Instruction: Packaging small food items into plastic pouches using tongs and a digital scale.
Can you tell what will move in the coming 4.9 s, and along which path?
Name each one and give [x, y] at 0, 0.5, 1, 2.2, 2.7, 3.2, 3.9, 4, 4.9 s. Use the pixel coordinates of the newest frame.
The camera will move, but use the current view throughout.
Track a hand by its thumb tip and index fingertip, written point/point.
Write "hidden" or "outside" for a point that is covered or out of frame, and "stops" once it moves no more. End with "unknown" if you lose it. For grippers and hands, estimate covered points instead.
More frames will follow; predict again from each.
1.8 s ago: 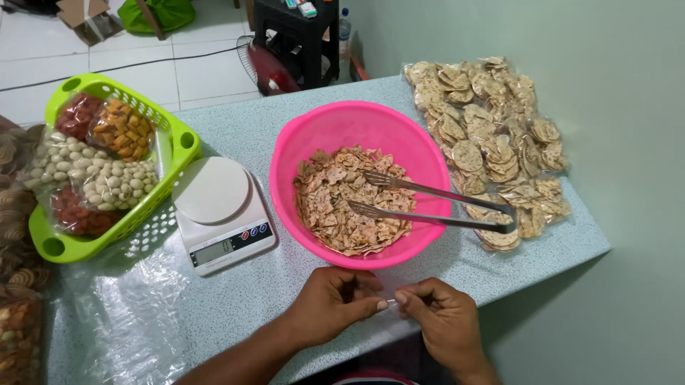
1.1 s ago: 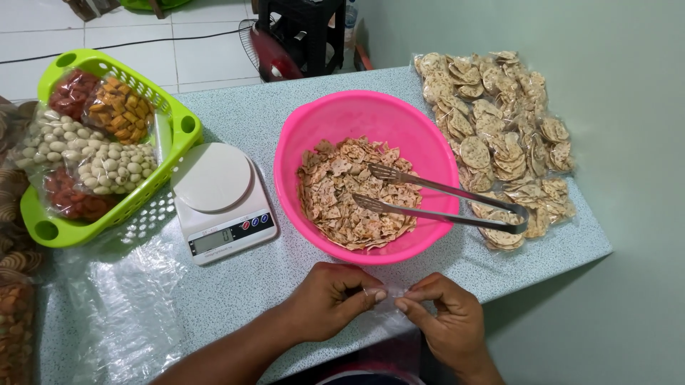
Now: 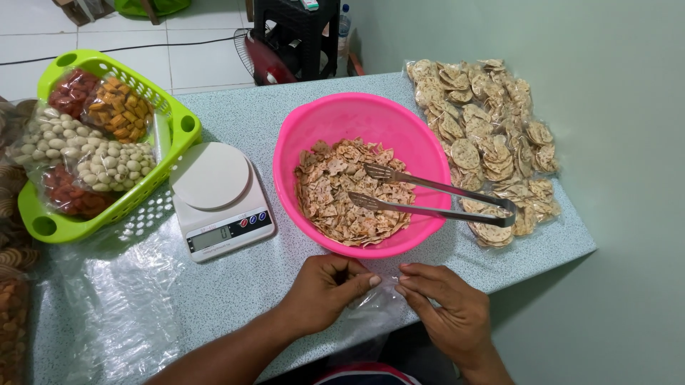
clear plastic pouch: [379, 308] [377, 308] [389, 297] [393, 307] [390, 321] [393, 308] [388, 311] [388, 311] [395, 322]
left hand: [378, 280]/[373, 288] [381, 288]/[363, 293] [385, 299]/[378, 304] [384, 310]/[382, 307] [383, 317]/[385, 312] [384, 311]/[385, 307] [374, 300]/[388, 298] [373, 299]/[388, 297] [383, 324]/[385, 323]
right hand: [401, 290]/[401, 282] [391, 304]/[389, 294] [407, 283]/[406, 276] [425, 295]/[425, 305] [401, 307]/[399, 300] [424, 318]/[418, 295] [395, 329]/[387, 311] [394, 331]/[381, 308] [411, 313]/[393, 307]

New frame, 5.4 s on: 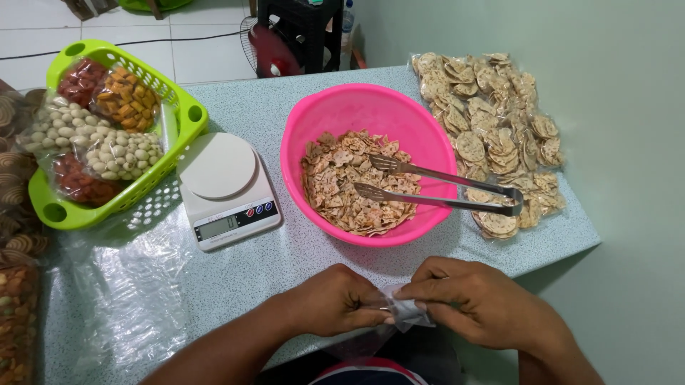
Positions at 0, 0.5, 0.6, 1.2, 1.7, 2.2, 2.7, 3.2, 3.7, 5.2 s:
clear plastic pouch: [399, 312] [399, 307] [400, 304] [400, 294] [395, 290] [393, 288] [391, 279] [390, 273] [391, 275] [391, 268]
metal tongs: [446, 191] [446, 191] [446, 191] [446, 191] [445, 191] [410, 169] [383, 138] [440, 133] [477, 137] [545, 191]
left hand: [389, 324]/[386, 319] [390, 319]/[386, 317] [389, 317]/[395, 311] [388, 302]/[393, 301] [385, 290]/[391, 283] [380, 289]/[389, 281] [378, 283]/[386, 275] [377, 281]/[385, 271] [379, 281]/[385, 278] [381, 278]/[369, 284]
right hand: [427, 305]/[393, 296] [447, 314]/[420, 308] [451, 312]/[423, 305] [429, 321]/[425, 305] [475, 224]/[513, 176] [381, 195]/[390, 160] [353, 160]/[368, 159] [406, 156]/[411, 151] [439, 170]/[446, 132] [534, 211]/[525, 177]

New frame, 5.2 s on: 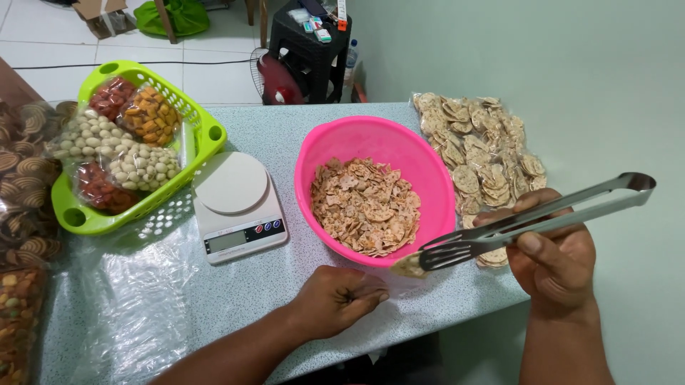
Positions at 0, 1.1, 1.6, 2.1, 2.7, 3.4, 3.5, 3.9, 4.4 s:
clear plastic pouch: [392, 288] [386, 278] [385, 278] [387, 281] [375, 282] [376, 271] [389, 271] [399, 278] [408, 284]
metal tongs: [535, 218] [429, 216] [466, 205] [520, 186] [463, 196] [406, 284] [425, 284] [465, 301] [596, 270]
left hand: [383, 297]/[370, 302] [384, 298]/[376, 295] [379, 291]/[378, 293] [382, 297]/[385, 289] [379, 294]/[384, 288] [383, 295]/[387, 292] [385, 309]/[388, 291] [386, 318]/[394, 301] [381, 304]/[383, 299]
right hand: [524, 238]/[516, 207] [405, 235]/[406, 225] [444, 221]/[452, 197] [495, 227]/[486, 190] [447, 242]/[434, 197] [425, 294]/[403, 268] [441, 286]/[422, 274] [446, 300]/[433, 286] [675, 267]/[604, 223]

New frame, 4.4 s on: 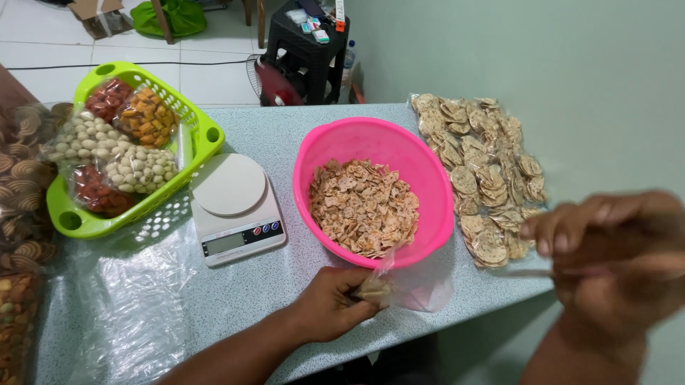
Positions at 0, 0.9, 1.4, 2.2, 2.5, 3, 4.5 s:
clear plastic pouch: [408, 284] [415, 283] [419, 288] [408, 272] [406, 272] [411, 278] [405, 270]
metal tongs: [599, 272] [451, 166] [395, 200] [583, 185] [594, 189] [561, 164] [584, 191]
right hand: [676, 267]/[604, 224] [429, 183]/[431, 160] [380, 229]/[374, 187] [621, 181]/[634, 142] [579, 204]/[599, 147] [551, 178]/[573, 122] [624, 196]/[641, 138]

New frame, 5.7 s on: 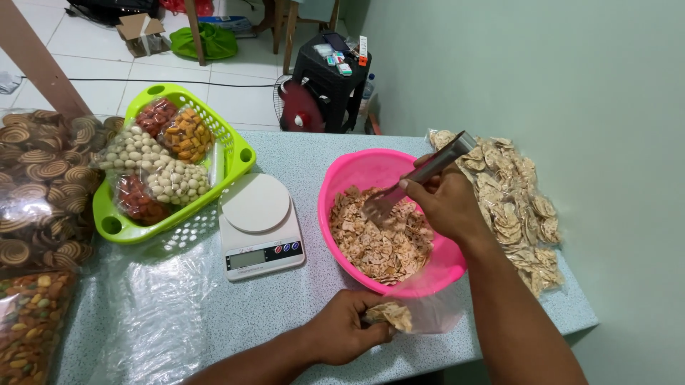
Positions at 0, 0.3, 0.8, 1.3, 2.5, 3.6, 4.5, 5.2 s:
clear plastic pouch: [420, 308] [419, 300] [419, 296] [418, 296] [412, 303] [408, 296] [408, 295] [402, 292]
metal tongs: [420, 176] [455, 185] [608, 232] [595, 212] [433, 219] [583, 221] [441, 202] [581, 229]
left hand: [390, 332]/[409, 320] [394, 325]/[402, 319] [392, 326]/[399, 324] [389, 320]/[396, 319] [392, 331]/[406, 316] [391, 322]/[395, 297] stops
right hand: [402, 183]/[411, 170] [436, 192]/[442, 180] [629, 230]/[644, 191] [562, 222]/[582, 191] [411, 234]/[420, 214] [542, 250]/[559, 200] [420, 210]/[432, 201] [527, 271]/[554, 208]

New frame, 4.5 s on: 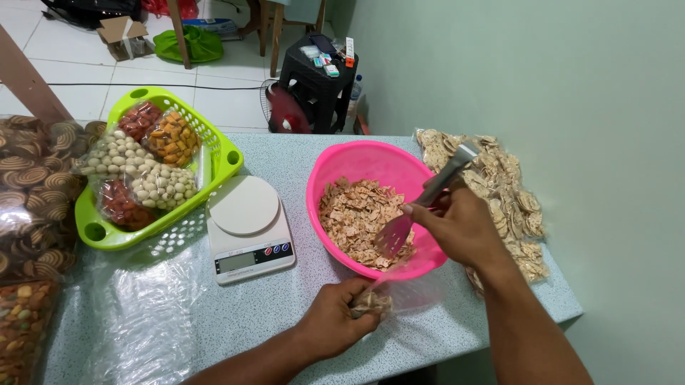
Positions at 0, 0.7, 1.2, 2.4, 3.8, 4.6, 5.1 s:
clear plastic pouch: [398, 292] [392, 289] [400, 293] [396, 288] [396, 284] [384, 286] [395, 289]
metal tongs: [427, 199] [559, 219] [455, 197] [553, 189] [521, 180] [464, 183] [410, 179]
left hand: [382, 315]/[387, 294] [382, 317]/[384, 299] [382, 319]/[381, 309] [382, 315]/[385, 297] [382, 313]/[383, 300] [384, 314]/[383, 302] [384, 316]/[387, 297]
right hand: [407, 207]/[419, 198] [509, 262]/[533, 201] [429, 212]/[441, 196] [531, 203]/[549, 167] [483, 200]/[501, 172] [436, 238]/[430, 181] [384, 193]/[395, 184]

